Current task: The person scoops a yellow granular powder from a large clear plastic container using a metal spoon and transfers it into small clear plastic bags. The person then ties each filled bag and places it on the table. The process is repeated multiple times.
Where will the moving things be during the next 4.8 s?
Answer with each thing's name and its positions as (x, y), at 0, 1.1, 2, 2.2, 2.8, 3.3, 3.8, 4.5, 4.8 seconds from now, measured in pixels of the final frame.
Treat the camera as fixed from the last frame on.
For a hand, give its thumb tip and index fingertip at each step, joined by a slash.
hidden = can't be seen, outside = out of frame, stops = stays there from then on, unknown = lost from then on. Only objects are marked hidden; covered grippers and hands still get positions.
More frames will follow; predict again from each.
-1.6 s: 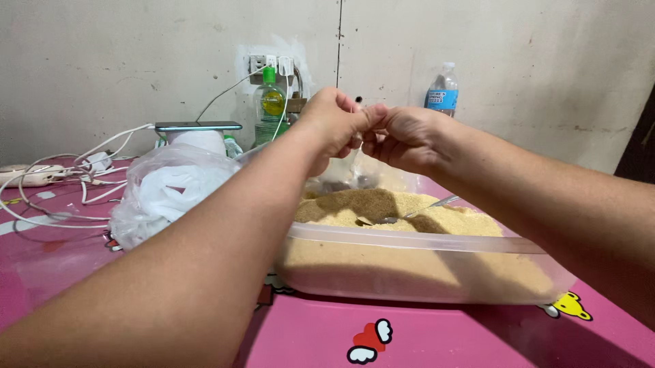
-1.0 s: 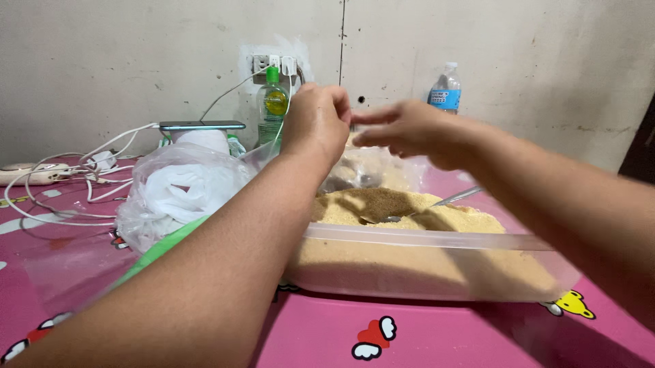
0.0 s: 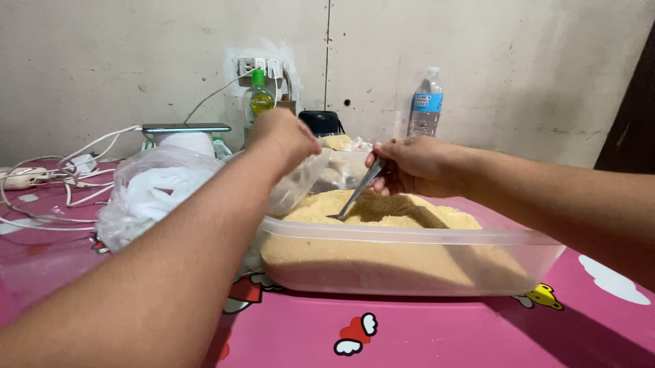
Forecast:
metal spoon: (358, 190) (354, 141) (363, 195) (370, 172) (345, 140) (382, 167) (383, 131) (367, 108) (422, 168)
small clear plastic bag: (302, 180) (310, 177) (300, 188) (291, 188) (300, 186) (296, 190) (300, 192) (304, 189) (308, 175)
left hand: (316, 151)/(314, 149) (323, 151)/(335, 152) (295, 142)/(285, 146) (298, 146)/(287, 154) (320, 144)/(318, 149) (299, 147)/(293, 150) (314, 147)/(308, 151) (310, 152)/(304, 151) (304, 103)/(311, 106)
right hand: (380, 142)/(374, 167) (364, 94)/(368, 113) (386, 155)/(380, 169) (406, 138)/(399, 148) (365, 88)/(361, 103) (397, 118)/(395, 130) (432, 78)/(421, 90) (395, 54)/(393, 61) (443, 104)/(440, 117)

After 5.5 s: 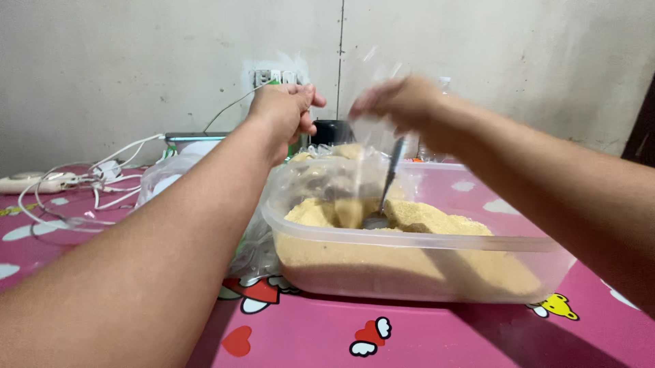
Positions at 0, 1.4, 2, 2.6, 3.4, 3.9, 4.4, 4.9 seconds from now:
small clear plastic bag: (353, 184) (342, 183) (385, 76) (356, 119) (364, 132) (349, 136) (349, 156) (356, 136)
left hand: (316, 82)/(324, 102) (369, 129)/(359, 164) (365, 62)/(378, 55) (342, 95)/(346, 101) (355, 103)/(359, 106) (347, 100)/(355, 110) (351, 107)/(356, 127) (355, 130)/(352, 131)
right hand: (361, 104)/(354, 111) (379, 147)/(392, 175) (376, 99)/(376, 110) (366, 82)/(369, 82) (365, 102)/(370, 106) (358, 113)/(366, 124) (371, 104)/(368, 111) (360, 114)/(353, 140)

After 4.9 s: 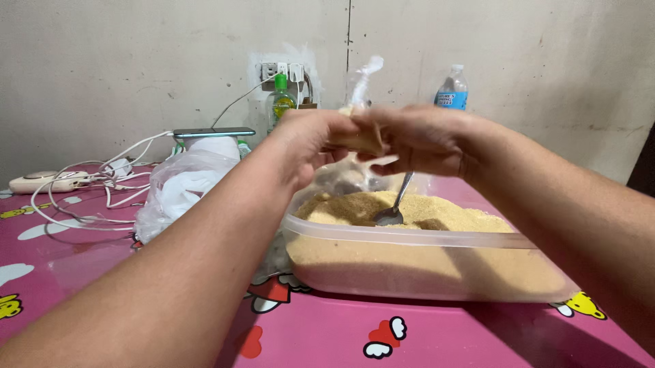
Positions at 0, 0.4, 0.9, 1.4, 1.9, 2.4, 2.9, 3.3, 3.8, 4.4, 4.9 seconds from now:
small clear plastic bag: (360, 131) (373, 117) (340, 99) hidden hidden hidden hidden hidden hidden hidden hidden
small clear plastic bag: hidden hidden hidden hidden (164, 220) (281, 164) (313, 138) (365, 137) (373, 133) (370, 138) (379, 149)
left hand: (359, 125)/(357, 126) (372, 105)/(371, 123) (259, 112)/(258, 123) (224, 271)/(228, 220) (188, 195)/(186, 191) (303, 131)/(311, 120) (316, 102)/(317, 92) (373, 118)/(371, 112) (365, 112)/(358, 100) (370, 119)/(366, 127) (385, 116)/(372, 141)
right hand: (365, 108)/(357, 135) (372, 99)/(368, 117) (356, 101)/(351, 118) (330, 151)/(330, 163) (330, 138)/(331, 146) (309, 155)/(309, 153) (354, 120)/(355, 124) (382, 112)/(381, 116) (379, 119)/(382, 126) (379, 120)/(375, 117) (381, 126)/(394, 130)

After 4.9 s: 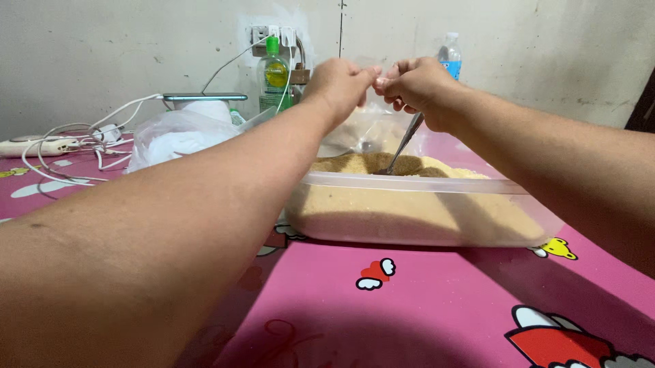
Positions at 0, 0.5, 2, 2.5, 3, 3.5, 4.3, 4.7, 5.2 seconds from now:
metal spoon: (403, 143) (403, 143) (403, 143) (390, 155) (426, 161) (430, 102) (401, 78) (393, 170) (430, 117)
small clear plastic bag: (370, 107) (358, 130) (350, 118) (341, 137) (330, 145) (329, 152) (336, 161) (334, 156) (341, 158)
left hand: (377, 73)/(364, 99) (357, 89)/(352, 91) (350, 89)/(344, 75) (347, 111)/(350, 106) (341, 119)/(343, 117) (330, 132)/(334, 136) (340, 141)/(337, 140) (344, 105)/(343, 106) (349, 117)/(360, 121)
right hand: (373, 84)/(385, 87) (368, 95)/(364, 92) (369, 109)/(357, 89) (407, 153)/(401, 147) (439, 152)/(436, 152) (458, 91)/(457, 95) (431, 69)/(428, 72) (413, 162)/(414, 162) (462, 102)/(460, 105)

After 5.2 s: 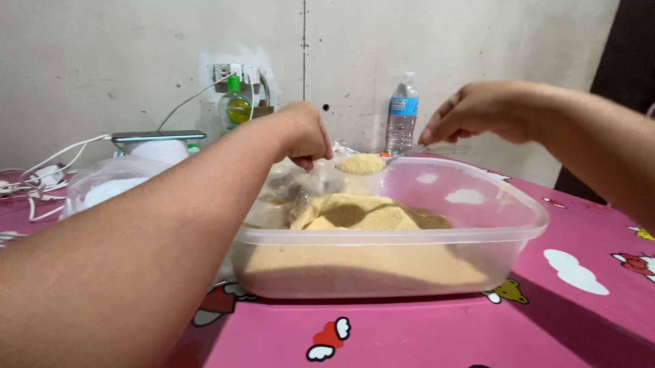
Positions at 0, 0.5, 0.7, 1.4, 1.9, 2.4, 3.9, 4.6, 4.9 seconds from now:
metal spoon: (395, 157) (359, 161) (348, 130) (398, 183) (371, 151) (384, 117) (397, 216) stops
small clear plastic bag: (309, 199) (317, 198) (316, 198) (316, 199) (319, 203) (319, 198) (311, 174) (324, 180) (310, 166)
left hand: (315, 157)/(326, 161) (336, 162)/(344, 162) (308, 154)/(307, 155) (309, 154)/(309, 151) (329, 169)/(330, 167) (322, 149)/(317, 146) (333, 145)/(335, 155) (355, 161)/(368, 162) (327, 125)/(321, 148)
right hand: (426, 140)/(424, 142) (380, 142)/(376, 136) (367, 109)/(362, 109) (419, 164)/(416, 162) (394, 125)/(400, 114) (413, 103)/(411, 96) (316, 96)/(282, 55) (311, 110)/(314, 131) (335, 120)/(337, 136)

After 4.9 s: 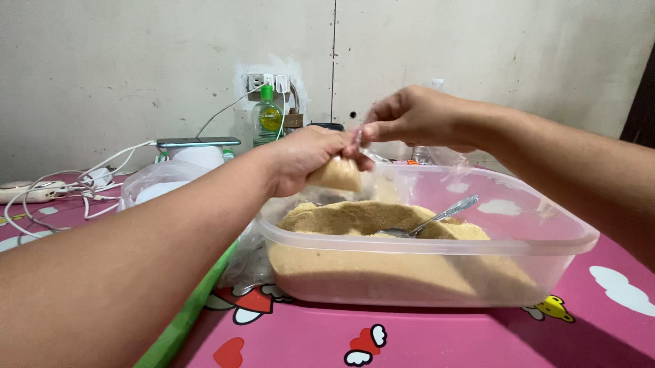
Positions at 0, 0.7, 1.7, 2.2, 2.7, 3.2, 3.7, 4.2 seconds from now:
small clear plastic bag: (338, 172) (341, 170) (362, 130) (355, 132) (355, 118) (357, 135) (350, 145) (359, 159)
left hand: (356, 133)/(350, 154) (360, 139)/(348, 165) (342, 107)/(349, 112) (350, 105)/(354, 107) (347, 101)/(350, 102) (352, 97)/(351, 100) (348, 113)/(352, 113) (355, 120)/(351, 123)
right hand: (364, 128)/(365, 144) (374, 131)/(389, 156) (360, 93)/(360, 96) (357, 107)/(365, 112) (354, 114)/(367, 119) (355, 104)/(366, 118) (357, 120)/(360, 126) (355, 119)/(368, 127)

